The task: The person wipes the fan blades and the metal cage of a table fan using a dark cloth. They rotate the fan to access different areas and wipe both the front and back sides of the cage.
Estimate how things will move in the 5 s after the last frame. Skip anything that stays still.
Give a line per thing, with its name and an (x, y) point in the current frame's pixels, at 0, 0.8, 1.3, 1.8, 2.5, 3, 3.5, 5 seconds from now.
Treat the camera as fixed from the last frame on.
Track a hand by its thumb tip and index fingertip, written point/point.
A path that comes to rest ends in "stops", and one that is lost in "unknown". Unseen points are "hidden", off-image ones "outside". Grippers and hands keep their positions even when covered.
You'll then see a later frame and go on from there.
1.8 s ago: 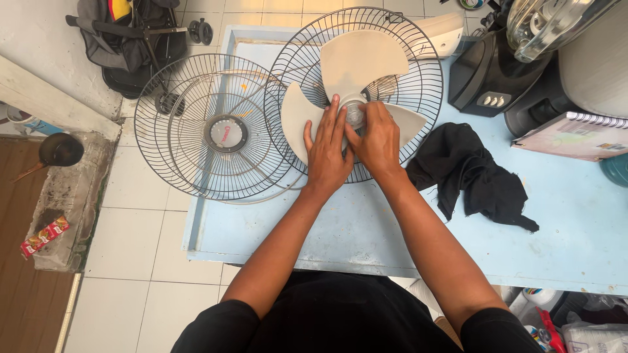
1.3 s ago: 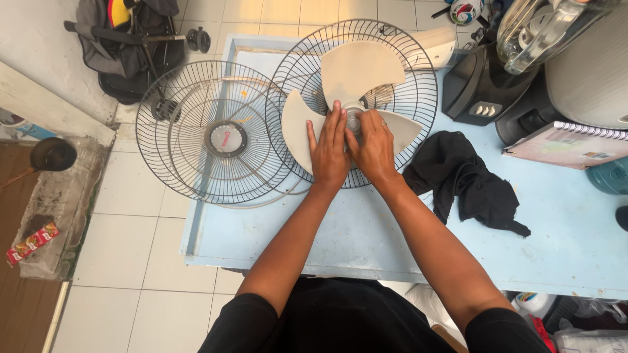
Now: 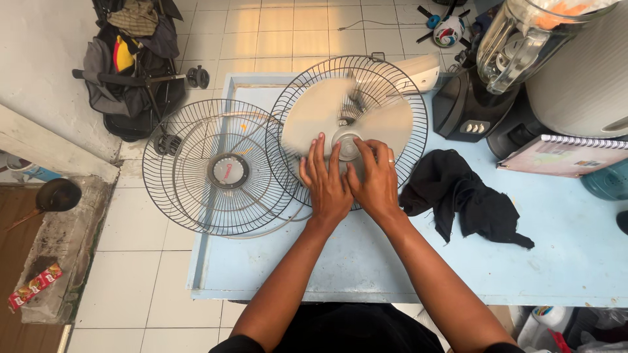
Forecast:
round wire fan grille with logo badge: (229, 171) (229, 171) (229, 171) (229, 171) (228, 175) (175, 171) (241, 164) (350, 141)
large black cloth: (438, 186) (438, 186) (438, 186) (438, 186) (442, 185) (461, 171) (480, 144) (357, 133)
left hand: (347, 169)/(337, 142) (342, 172)/(338, 141) (340, 162)/(336, 136) (304, 159)/(310, 147) (154, 195)/(152, 184) (71, 226)/(68, 210) (143, 206)/(135, 176) (291, 196)/(285, 144)
right hand: (350, 167)/(356, 140) (342, 156)/(356, 141) (340, 155)/(346, 140) (357, 161)/(358, 146) (429, 181)/(435, 171) (494, 164)/(497, 160) (519, 145)/(499, 118) (302, 159)/(307, 122)

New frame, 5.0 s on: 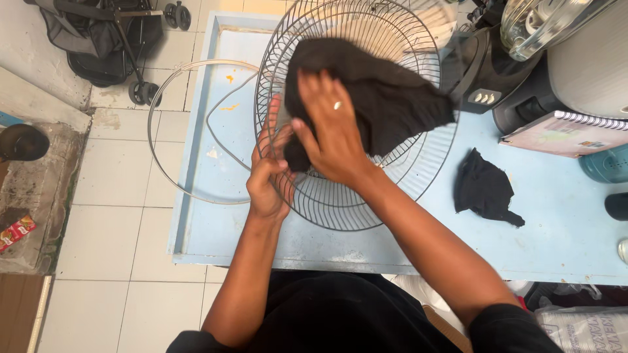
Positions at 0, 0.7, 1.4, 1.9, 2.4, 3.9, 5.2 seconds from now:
round wire fan grille with logo badge: (353, 106) (367, 103) (365, 111) (354, 105) (328, 100) (357, 109) (338, 95)
large black cloth: (365, 98) (372, 102) (358, 80) (337, 116) (350, 141) (392, 67) (339, 169)
left hand: (283, 168)/(277, 105) (286, 155)/(290, 88) (278, 167)/(282, 97) (273, 170)/(274, 96) (255, 160)/(237, 90) (273, 166)/(266, 87) (251, 141)/(243, 79)
right hand: (297, 124)/(305, 80) (322, 123)/(321, 98) (327, 86)/(347, 49) (313, 133)/(308, 100) (373, 145)/(373, 129) (371, 81)/(367, 43) (354, 210)/(324, 184)

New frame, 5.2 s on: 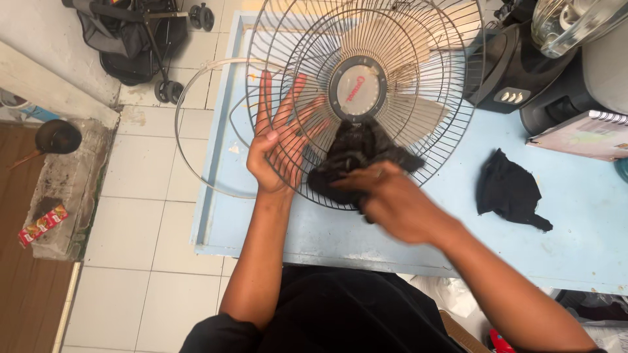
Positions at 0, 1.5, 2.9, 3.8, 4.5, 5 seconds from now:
round wire fan grille with logo badge: (357, 89) (339, 96) (357, 78) (363, 87) (355, 85) (377, 88)
large black cloth: (357, 162) (365, 167) (377, 128) (392, 172) (388, 131) (340, 103)
left hand: (272, 134)/(264, 75) (272, 169)/(241, 89) (292, 168)/(254, 79) (276, 151)/(254, 81) (287, 156)/(256, 82) (294, 150)/(277, 80)
right hand: (371, 205)/(341, 178) (370, 196)/(360, 168) (365, 151)/(371, 135) (406, 154)/(389, 142) (368, 156)/(399, 92) (356, 141)/(326, 105)

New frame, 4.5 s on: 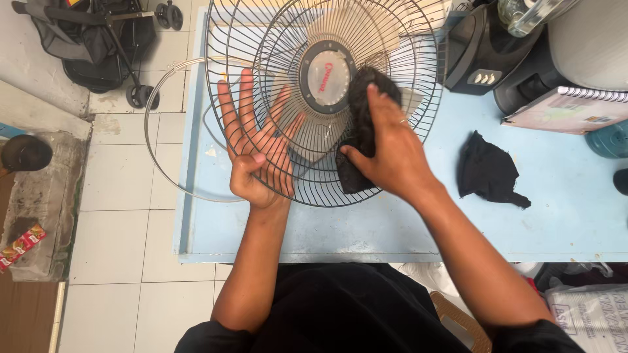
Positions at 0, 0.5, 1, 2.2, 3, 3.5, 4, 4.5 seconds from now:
round wire fan grille with logo badge: (327, 77) (350, 79) (340, 76) (339, 65) (354, 88) (346, 108) (351, 149) (348, 158)
large black cloth: (366, 123) (312, 98) (404, 91) (396, 144) (349, 116) (373, 115) (370, 166) (367, 178)
left hand: (262, 156)/(224, 81) (269, 149)/(247, 77) (251, 148)/(227, 67) (236, 123)/(204, 52) (260, 122)/(244, 63) (276, 118)/(256, 68) (312, 145)/(305, 90) (305, 218)/(297, 143)
right hand: (347, 149)/(374, 83) (333, 135)/(297, 101) (429, 87)/(413, 56) (421, 114)/(395, 107) (368, 128)/(347, 115) (384, 116)/(383, 81) (367, 171)/(384, 144) (362, 184)/(379, 156)

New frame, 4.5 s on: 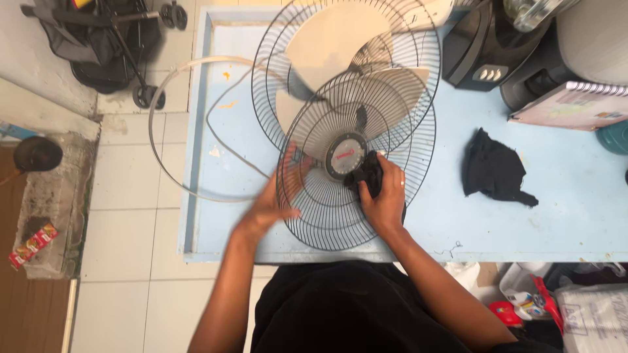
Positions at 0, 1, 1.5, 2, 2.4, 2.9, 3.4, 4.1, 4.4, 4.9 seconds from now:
round wire fan grille with logo badge: (347, 157) (345, 88) (347, 79) (346, 57) (364, 62) (347, 77) (342, 70) (357, 98) (347, 86) (343, 77)
large black cloth: (367, 176) (343, 174) (387, 161) (343, 113) (352, 100) (307, 156) (319, 122) (373, 124) (379, 114) (396, 91)
left hand: (304, 217)/(296, 142) (266, 160)/(266, 90) (260, 151)/(258, 75) (248, 131)/(250, 66) (261, 127)/(267, 72) (277, 132)/(276, 81) (271, 136)/(269, 82) (268, 153)/(272, 96) (279, 157)/(260, 95) (260, 153)/(252, 93)
right hand: (362, 182)/(380, 154) (340, 190)/(315, 174) (380, 150)/(359, 133) (352, 130)/(332, 112) (360, 75)/(349, 51) (311, 150)/(285, 135) (330, 123)/(312, 99) (377, 119)/(362, 98) (380, 126)/(380, 100) (407, 95)/(402, 57)

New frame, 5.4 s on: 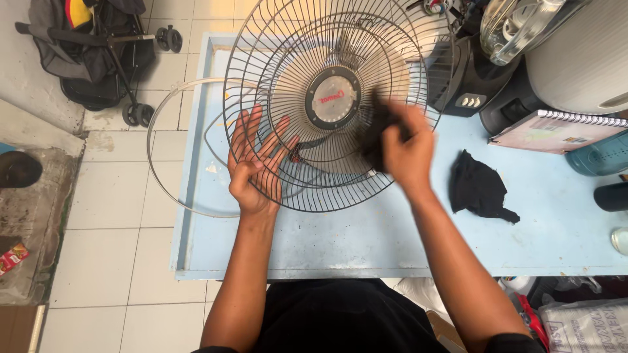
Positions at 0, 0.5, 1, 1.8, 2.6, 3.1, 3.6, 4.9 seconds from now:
round wire fan grille with logo badge: (333, 98) (342, 101) (355, 118) (340, 98) (345, 93) (355, 105) (346, 102) (347, 101)
large black cloth: (379, 133) (338, 163) (306, 157) (335, 141) (349, 131) (380, 110) (318, 157) (351, 194)
left hand: (258, 165)/(250, 111) (268, 164)/(260, 110) (275, 164)/(279, 112) (259, 161)/(253, 107) (282, 168)/(267, 99) (274, 174)/(266, 105) (275, 174)/(266, 103) (264, 152)/(240, 101)
right hand: (393, 128)/(385, 101) (350, 155)/(332, 139) (312, 178)/(287, 155) (370, 134)/(355, 125) (358, 109)/(356, 80) (395, 87)/(389, 58) (336, 163)/(317, 155) (368, 175)/(363, 167)

